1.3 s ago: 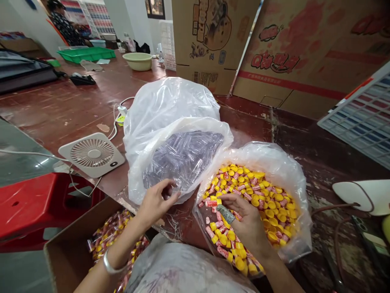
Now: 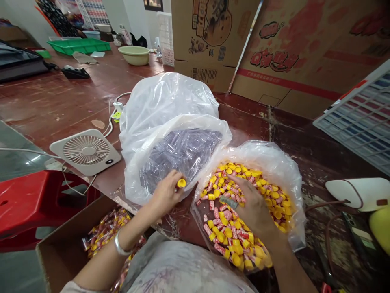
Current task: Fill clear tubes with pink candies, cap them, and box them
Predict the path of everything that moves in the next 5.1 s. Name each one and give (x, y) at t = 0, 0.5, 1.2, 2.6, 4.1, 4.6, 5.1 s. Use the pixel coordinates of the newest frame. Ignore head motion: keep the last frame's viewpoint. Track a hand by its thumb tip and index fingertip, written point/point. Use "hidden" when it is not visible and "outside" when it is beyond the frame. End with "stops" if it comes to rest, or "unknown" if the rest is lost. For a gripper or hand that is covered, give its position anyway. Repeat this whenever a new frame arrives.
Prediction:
yellow cap with pink candy: (182, 183) (171, 185) (193, 208) (162, 186) hidden hidden hidden
clear plastic tube: (179, 188) (168, 189) (190, 213) (162, 191) hidden hidden hidden
yellow cap with pink candy: hidden hidden (203, 202) (172, 183) hidden hidden hidden
clear plastic tube: hidden hidden (204, 214) (171, 189) hidden hidden hidden
left hand: (183, 190)/(187, 188) (175, 186)/(179, 181) (210, 214)/(203, 218) (182, 187)/(181, 180) unknown
right hand: (223, 200)/(223, 181) (219, 204)/(210, 202) (203, 222)/(201, 196) (220, 195)/(214, 189) (229, 205)/(215, 199) (217, 203)/(208, 204) (215, 201)/(217, 190)

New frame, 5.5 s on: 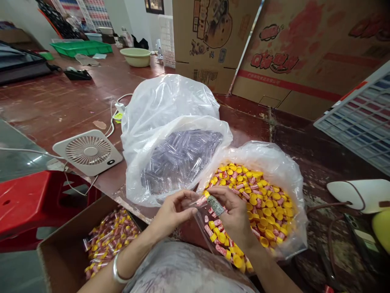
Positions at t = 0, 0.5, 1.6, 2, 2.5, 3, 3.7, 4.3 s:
yellow cap with pink candy: (204, 197) (199, 200) (170, 204) (172, 206) (170, 206) (169, 212) (183, 215) (186, 209)
clear plastic tube: (195, 204) (199, 209) (167, 207) (169, 209) (168, 208) (167, 215) (181, 218) (184, 213)
clear plastic tube: hidden hidden (182, 198) (185, 198) (182, 199) (182, 205) (195, 212) (195, 211)
yellow cap with pink candy: hidden hidden hidden hidden hidden hidden (205, 202) (194, 203)
left hand: (200, 211)/(198, 199) (206, 207)/(205, 201) (184, 203)/(185, 194) (186, 204)/(187, 195) (185, 207)/(185, 197) (184, 210)/(185, 201) (202, 218)/(202, 213) (199, 209)/(197, 207)
right hand: (210, 202)/(208, 192) (204, 212)/(197, 191) (220, 215)/(207, 211) (219, 215)/(211, 214) unknown

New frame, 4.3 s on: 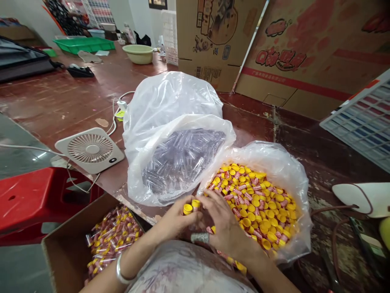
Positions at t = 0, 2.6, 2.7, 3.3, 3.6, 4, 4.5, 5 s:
plastic bag of yellow caps with pink candies: (255, 204) (259, 192) (254, 200) (256, 204) stops
clear plastic tube: hidden hidden hidden hidden hidden (176, 183) (193, 192) (207, 206)
yellow cap with pink candy: hidden hidden hidden hidden hidden (222, 189) (216, 198) (208, 195)
left hand: (201, 209)/(198, 207) (142, 232)/(138, 229) (155, 223)/(156, 221) (182, 165)/(180, 159) (176, 172)/(183, 168) (184, 184)/(186, 178) (200, 200)/(196, 189) (211, 204)/(210, 203)
right hand: (205, 218)/(203, 193) (275, 230)/(265, 228) (261, 248)/(251, 251) (227, 197)/(216, 192) (232, 203)/(223, 202) (228, 193)/(228, 186) (224, 203)/(224, 195) (207, 212)/(208, 187)

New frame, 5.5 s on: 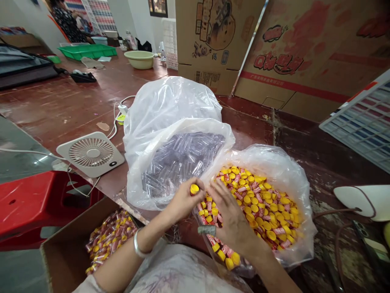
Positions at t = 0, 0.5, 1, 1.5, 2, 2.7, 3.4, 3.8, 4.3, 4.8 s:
clear plastic tube: (193, 194) (178, 179) (183, 209) (201, 204) (197, 212) (191, 226) (119, 241) hidden hidden hidden
yellow cap with pink candy: (194, 189) (181, 176) (184, 205) (203, 198) (194, 170) (194, 223) (121, 237) hidden hidden hidden
yellow cap with pink candy: hidden hidden (210, 200) (211, 200) (208, 206) (202, 216) (129, 236) hidden hidden hidden
clear plastic tube: hidden hidden (198, 205) (210, 210) (206, 213) (200, 219) (127, 240) hidden hidden hidden
yellow cap with pink candy: hidden hidden hidden hidden hidden (212, 204) (138, 237) hidden hidden hidden
clear plastic tube: hidden hidden hidden hidden hidden (214, 218) (134, 242) hidden hidden hidden
left hand: (207, 192)/(206, 189) (186, 176)/(185, 173) (202, 209)/(205, 204) (221, 209)/(222, 208) (194, 173)/(195, 171) (206, 213)/(217, 208) (138, 251)/(135, 245) (128, 249)/(117, 255) (179, 187)/(178, 185) (206, 222)/(207, 216)
right hand: (206, 215)/(209, 187) (227, 217)/(215, 216) (219, 203)/(214, 193) (212, 214)/(210, 193) (235, 221)/(220, 214) (214, 217)/(208, 198) (229, 211)/(221, 198) (242, 224)/(233, 221) (247, 226)/(232, 220) (216, 216)/(208, 205)

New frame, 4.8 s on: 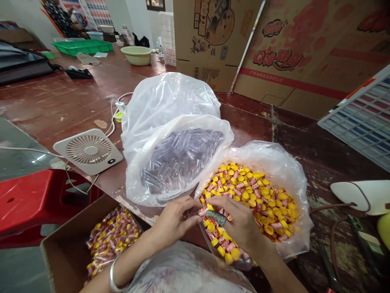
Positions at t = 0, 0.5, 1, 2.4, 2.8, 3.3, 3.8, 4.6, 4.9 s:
yellow cap with pink candy: (207, 209) (208, 199) (195, 174) (204, 196) (203, 195) (192, 171) (169, 176) (190, 224) (195, 222)
clear plastic tube: (194, 213) (206, 209) (192, 176) (202, 202) (201, 201) (184, 191) (169, 182) (187, 226) (192, 224)
yellow cap with pink candy: hidden hidden hidden (214, 199) (212, 198) (194, 187) (177, 177) (200, 218) (202, 214)
clear plastic tube: hidden hidden hidden (212, 207) (210, 206) (193, 194) (178, 184) (197, 220) (199, 216)
clear plastic tube: hidden hidden hidden hidden hidden hidden (187, 182) (212, 212) (215, 209)
left hand: (204, 218)/(205, 212) (218, 214)/(215, 208) (197, 178)/(194, 179) (222, 212)/(213, 208) (222, 214)/(214, 208) (190, 174)/(189, 175) (184, 184)/(187, 179) (207, 216)/(217, 210) (206, 213)/(212, 203)
right hand: (214, 211)/(206, 201) (206, 219)/(209, 189) (237, 211)/(227, 207) (217, 214)/(211, 192) (211, 211)/(211, 194) (239, 209)/(225, 201) (236, 215)/(220, 207) (216, 215)/(212, 194) (206, 223)/(215, 195)

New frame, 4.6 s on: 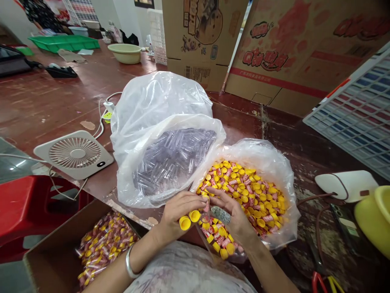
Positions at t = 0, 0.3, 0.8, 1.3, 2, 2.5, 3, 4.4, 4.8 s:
clear plastic tube: hidden hidden hidden hidden (184, 203) (200, 203) (197, 208) (187, 209) (178, 205)
yellow cap with pink candy: hidden hidden hidden hidden (209, 194) (201, 193) (198, 199) (188, 202) (180, 201)
yellow cap with pink candy: hidden hidden hidden hidden hidden hidden hidden (202, 198) (190, 197)
clear plastic tube: hidden hidden hidden hidden hidden hidden hidden (200, 210) (187, 203)
left hand: (201, 213)/(211, 207) (201, 211)/(206, 201) unknown
right hand: (210, 212)/(206, 192) (200, 220)/(209, 193) (228, 207)/(217, 196) (223, 227)/(208, 227) (215, 199)/(213, 188) (202, 208)/(200, 188) (202, 210)/(195, 192) (201, 216)/(200, 193) (204, 209)/(203, 188)

